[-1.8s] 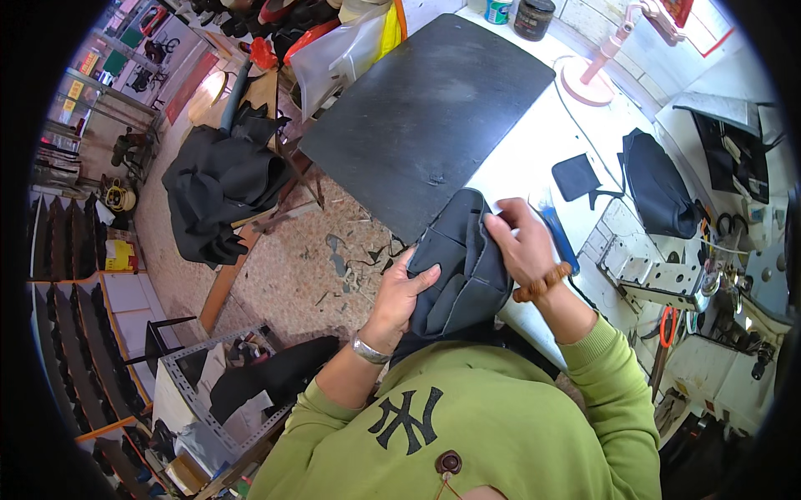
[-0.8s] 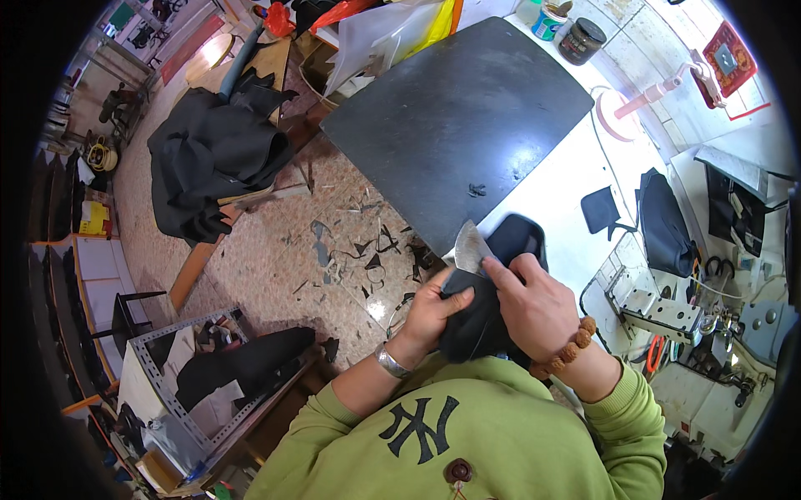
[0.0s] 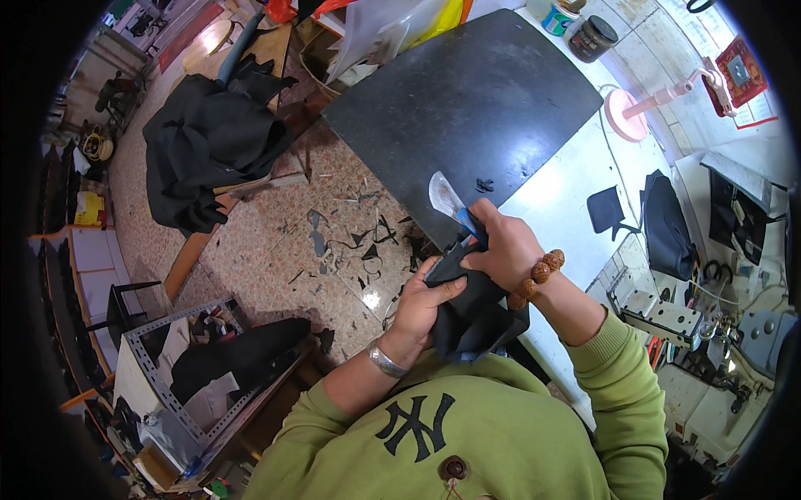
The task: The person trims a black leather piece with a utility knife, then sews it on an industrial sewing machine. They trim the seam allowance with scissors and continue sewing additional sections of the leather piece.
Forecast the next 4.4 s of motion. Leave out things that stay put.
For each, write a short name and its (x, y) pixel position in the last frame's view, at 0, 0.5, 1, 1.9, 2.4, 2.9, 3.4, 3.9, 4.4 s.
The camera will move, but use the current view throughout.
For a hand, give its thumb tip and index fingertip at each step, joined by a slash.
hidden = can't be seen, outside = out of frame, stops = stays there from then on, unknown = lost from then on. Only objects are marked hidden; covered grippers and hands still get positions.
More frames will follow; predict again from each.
black leather shoe upper: (473, 300) (491, 278) (492, 266) (494, 259) (492, 256) (490, 253) (481, 265) (489, 255) (488, 253)
blue-handled leather knife: (458, 210) (472, 235) (476, 262) (470, 265) (469, 261) (468, 256) (467, 228) (464, 271) (463, 269)
left hand: (463, 279)/(463, 258) (467, 265)/(465, 256) (458, 263)/(455, 259) (461, 262)/(457, 249) (457, 262)/(453, 249) (457, 261)/(452, 249) (457, 257)/(458, 251) (458, 263)/(455, 248) (456, 264)/(456, 250)
right hand: (466, 258)/(472, 216) (494, 281)/(493, 232) (509, 302)/(493, 266) (503, 299)/(487, 262) (499, 297)/(484, 257) (494, 292)/(483, 253) (490, 260)/(481, 223) (497, 302)/(477, 262) (494, 302)/(476, 265)

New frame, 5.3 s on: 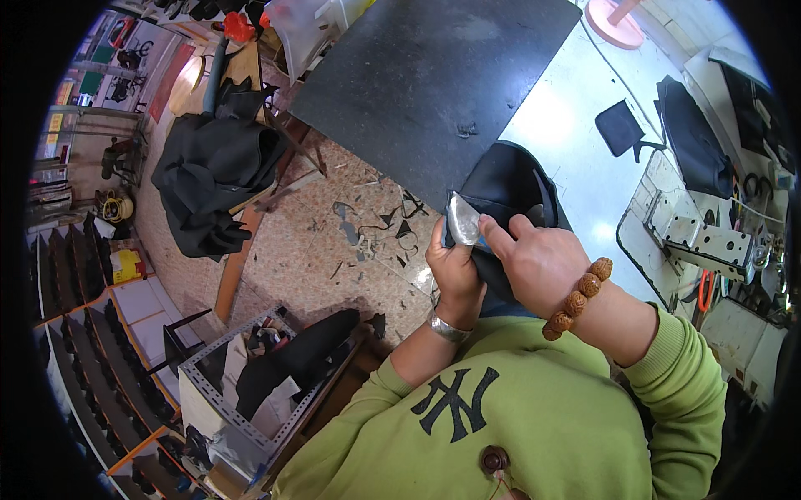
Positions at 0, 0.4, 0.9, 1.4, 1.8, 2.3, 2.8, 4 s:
black leather shoe upper: (503, 210) (501, 230) (504, 230) (503, 233) (510, 232) (509, 208) (514, 207) (516, 199)
blue-handled leather knife: (474, 230) (476, 181) (472, 208) (481, 209) (494, 205) (470, 230) (468, 230) (475, 223)
left hand: (471, 224)/(467, 209) (470, 219)/(469, 207) (477, 225)/(466, 207) (459, 236)/(454, 220) (465, 230)/(461, 219) (464, 224)/(461, 211) stops
right hand: (510, 256)/(487, 218) (518, 218)/(499, 177) (519, 239)/(496, 201) (519, 241)/(506, 203) (529, 247)/(519, 202) (511, 259)/(495, 220) (510, 263)/(492, 219) (494, 249)/(486, 208)

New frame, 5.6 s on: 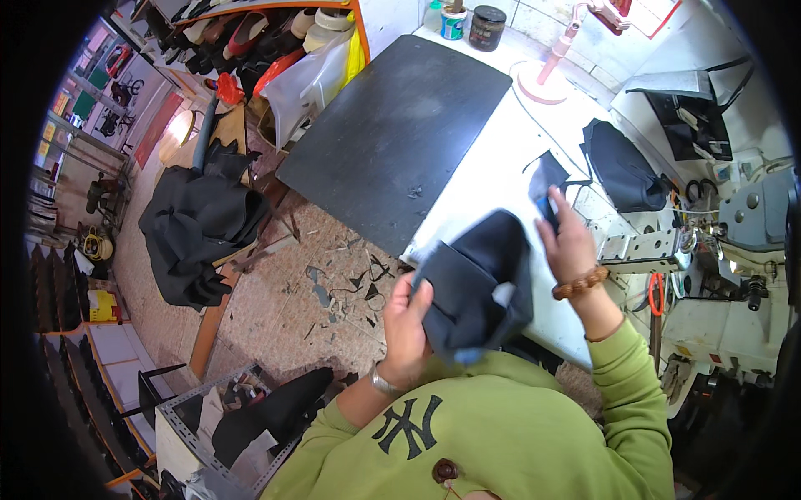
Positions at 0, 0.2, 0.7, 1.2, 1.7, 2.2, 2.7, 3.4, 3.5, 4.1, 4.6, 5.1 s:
black leather shoe upper: (476, 284) (508, 302) (528, 305) (525, 298) (535, 257) (530, 224) (511, 245) (538, 163) (481, 113) (438, 93) stops
blue-handled leather knife: (543, 200) (527, 210) (585, 220) (585, 220) (585, 220) (585, 220) (585, 220) (585, 220) (574, 219) (532, 217) (526, 234) (523, 239)
left hand: (426, 279)/(429, 266) (465, 308)/(459, 281) (492, 298)/(496, 275) (524, 306)/(517, 243) (494, 275)/(509, 255) (492, 295)/(469, 239) (480, 280)/(482, 238) (447, 228)/(436, 177) (431, 247)/(421, 193) (422, 269)/(418, 257) (496, 239)/(491, 225) (483, 197)/(481, 203)
right hand: (542, 213)/(550, 182) (531, 232)/(534, 212) (554, 300)/(540, 280) (560, 285)/(547, 272) (578, 292)/(596, 249) (558, 253)/(549, 219) (565, 253)/(547, 226) (574, 152)/(554, 143) (534, 116)/(507, 121) (539, 241)/(543, 227) (536, 261)/(536, 250) (533, 259)/(531, 252)

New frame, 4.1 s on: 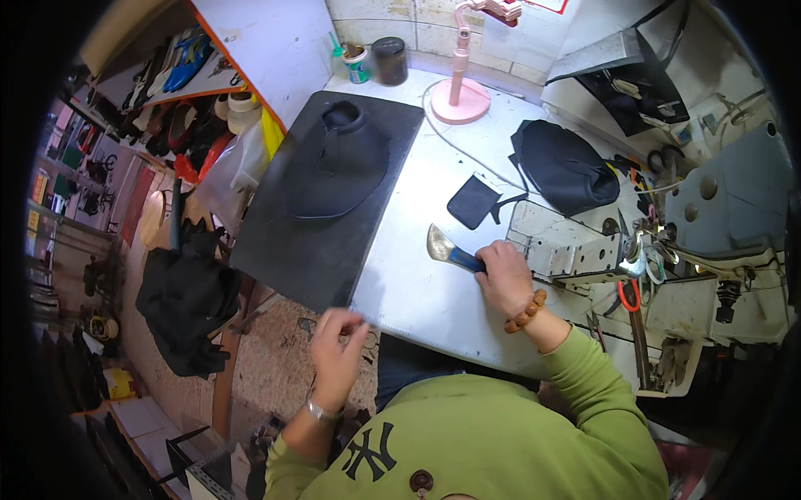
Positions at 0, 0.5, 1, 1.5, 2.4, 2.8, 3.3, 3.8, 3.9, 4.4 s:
black leather shoe upper: (335, 160) (335, 160) (335, 160) (332, 153) (302, 149) stops
blue-handled leather knife: (458, 255) (438, 285) (439, 288) (411, 124) (383, 121) stops
black leather shoe upper: (563, 167) (563, 167) (563, 167) (563, 167) (547, 160) (462, 311) (523, 350) (554, 365) (549, 371) (505, 351)
left hand: (361, 327)/(356, 318) (416, 291)/(411, 278) (392, 256)/(394, 261) (343, 153)/(334, 120) (435, 238)/(427, 195) (456, 288)/(452, 215) (544, 316)/(543, 273) (558, 347)/(587, 306) (571, 374)/(588, 340) (545, 335)/(536, 337)
right hand: (480, 271)/(481, 257) (469, 299)/(469, 288) (465, 299)/(463, 292) (405, 152)/(411, 143) (563, 175)/(586, 170) (530, 330)/(538, 313) (582, 373)/(588, 361) (595, 364)/(597, 351) (591, 364)/(592, 349) (570, 339)/(569, 329)

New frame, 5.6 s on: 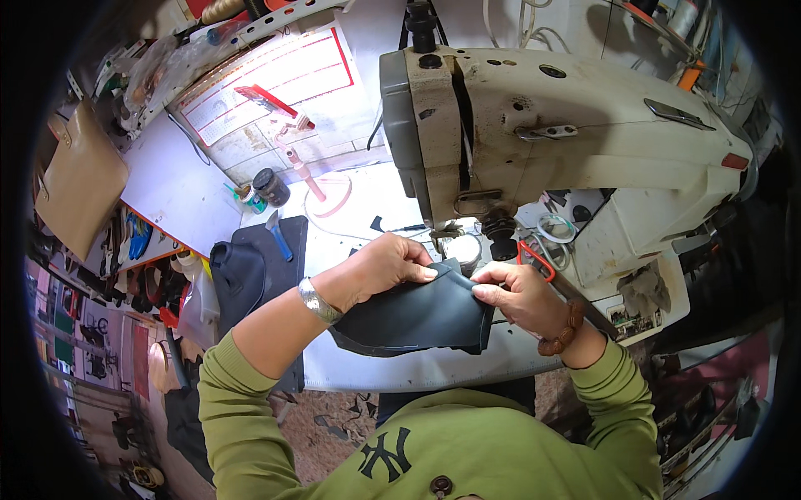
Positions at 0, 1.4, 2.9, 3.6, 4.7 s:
black leather shoe upper: (416, 312) (422, 294) (412, 288) (412, 283) (411, 280)
left hand: (433, 275)/(431, 276) (434, 255)/(434, 253) (431, 258)/(446, 243) (438, 213)/(450, 197) (436, 216)/(447, 203)
right hand: (473, 290)/(469, 289) (459, 264)/(471, 242) (749, 129)/(749, 122) (757, 155)/(756, 143) (755, 185)/(749, 178)

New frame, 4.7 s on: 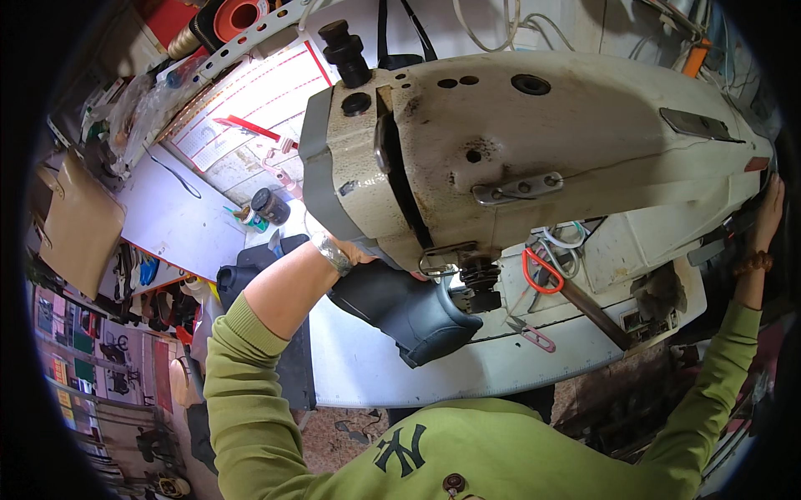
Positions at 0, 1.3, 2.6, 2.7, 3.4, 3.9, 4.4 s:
black leather shoe upper: (404, 310) (393, 299) (394, 300) (393, 299) (420, 333) (456, 344) (454, 344)
left hand: (427, 241)/(438, 225) (420, 200)/(427, 185) (428, 219)/(437, 209) (429, 217)/(436, 208) (431, 284)/(423, 287) (435, 286)/(426, 298) (439, 286)/(435, 287)
right hand: (772, 178)/(766, 169) (439, 344)/(428, 317) (441, 340)/(433, 310) (441, 341)/(433, 311) (627, 309)/(633, 279) (689, 266)/(694, 231) (758, 104)/(758, 101)

